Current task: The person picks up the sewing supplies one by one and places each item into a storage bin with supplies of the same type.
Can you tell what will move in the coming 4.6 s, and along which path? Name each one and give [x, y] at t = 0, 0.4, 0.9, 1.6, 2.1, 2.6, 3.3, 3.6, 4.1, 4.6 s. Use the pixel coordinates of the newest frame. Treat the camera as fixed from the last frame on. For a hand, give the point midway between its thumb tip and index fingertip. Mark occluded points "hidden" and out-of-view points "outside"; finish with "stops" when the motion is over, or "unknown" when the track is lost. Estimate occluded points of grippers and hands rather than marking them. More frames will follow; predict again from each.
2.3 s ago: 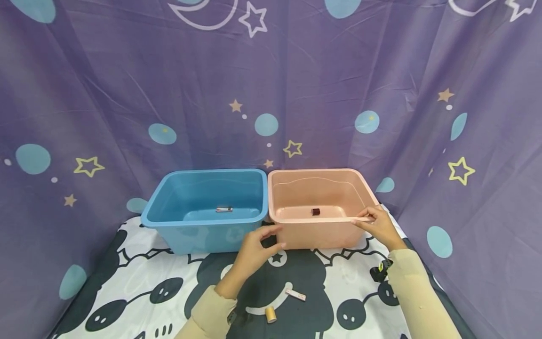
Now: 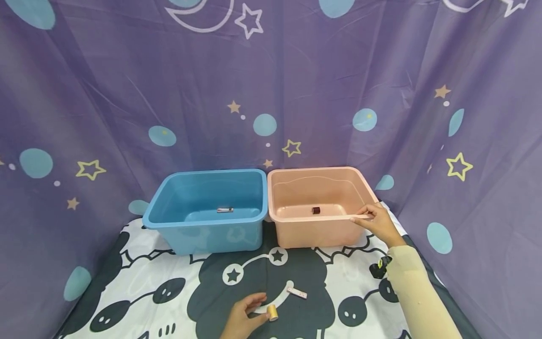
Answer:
yellow thread spool: [272, 313] [272, 313] [272, 311] [272, 311] [272, 311] [272, 307] [277, 279] [280, 269] [287, 249] [289, 237]
left hand: [263, 303] [265, 306] [267, 312] [267, 313] [268, 312] [268, 307] [272, 279] [275, 267] [282, 248] [284, 236]

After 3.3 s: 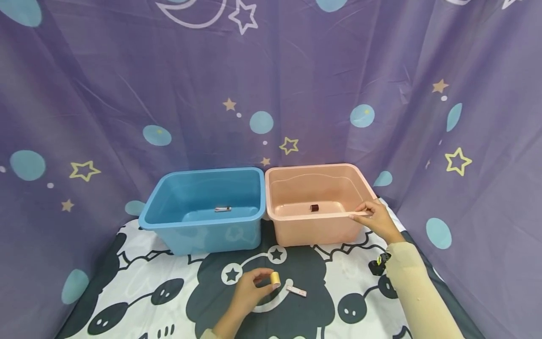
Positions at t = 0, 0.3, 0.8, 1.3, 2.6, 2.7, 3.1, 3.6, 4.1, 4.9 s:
yellow thread spool: [275, 279] [279, 268] [285, 248] [287, 236] [291, 204] [290, 204] [291, 199] [293, 192] stops
left hand: [271, 278] [273, 266] [280, 247] [282, 235] [284, 203] [284, 203] [285, 198] [287, 191] stops

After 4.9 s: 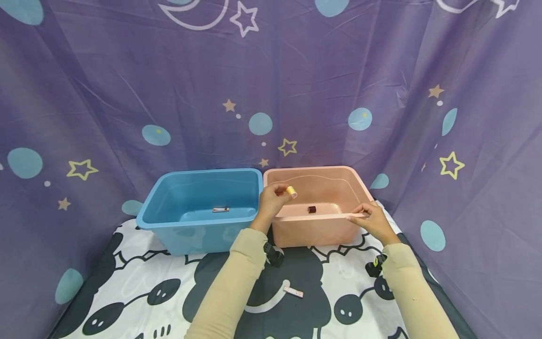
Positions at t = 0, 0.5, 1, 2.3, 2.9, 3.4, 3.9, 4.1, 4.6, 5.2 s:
left hand: [286, 190] [285, 190] [286, 191] [285, 191] [279, 192] [268, 197] [252, 202] [245, 203] [235, 205] [224, 209]
right hand: [344, 217] [344, 217] [344, 218] [344, 217] [343, 218] [344, 218] [344, 218] [344, 217] [344, 217] [332, 240]

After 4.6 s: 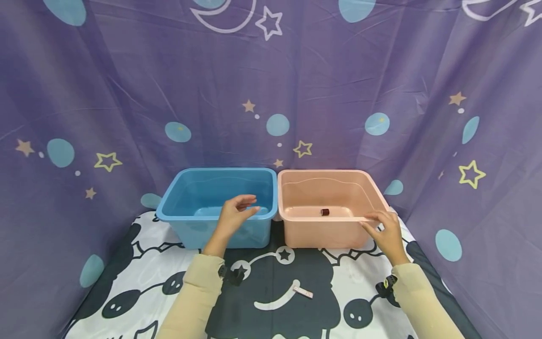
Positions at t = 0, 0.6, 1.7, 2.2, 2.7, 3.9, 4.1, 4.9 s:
left hand: [251, 202] [240, 206] [221, 209] [214, 211] [214, 215] [215, 219] stops
right hand: [358, 221] [345, 243] [306, 284] [301, 288] [299, 290] [295, 294] stops

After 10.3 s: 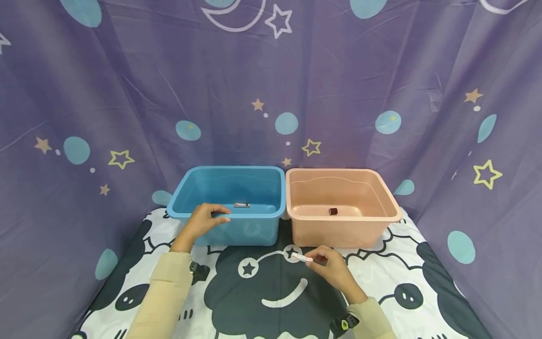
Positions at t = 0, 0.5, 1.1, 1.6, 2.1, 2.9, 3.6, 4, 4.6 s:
small white and pink needle packet: [302, 257] [298, 251] [292, 243] [289, 236] [288, 227] [282, 221] [283, 214] [280, 212] [279, 206]
right hand: [300, 261] [296, 255] [292, 247] [288, 238] [287, 230] [281, 223] [281, 217] [279, 215] [277, 208]

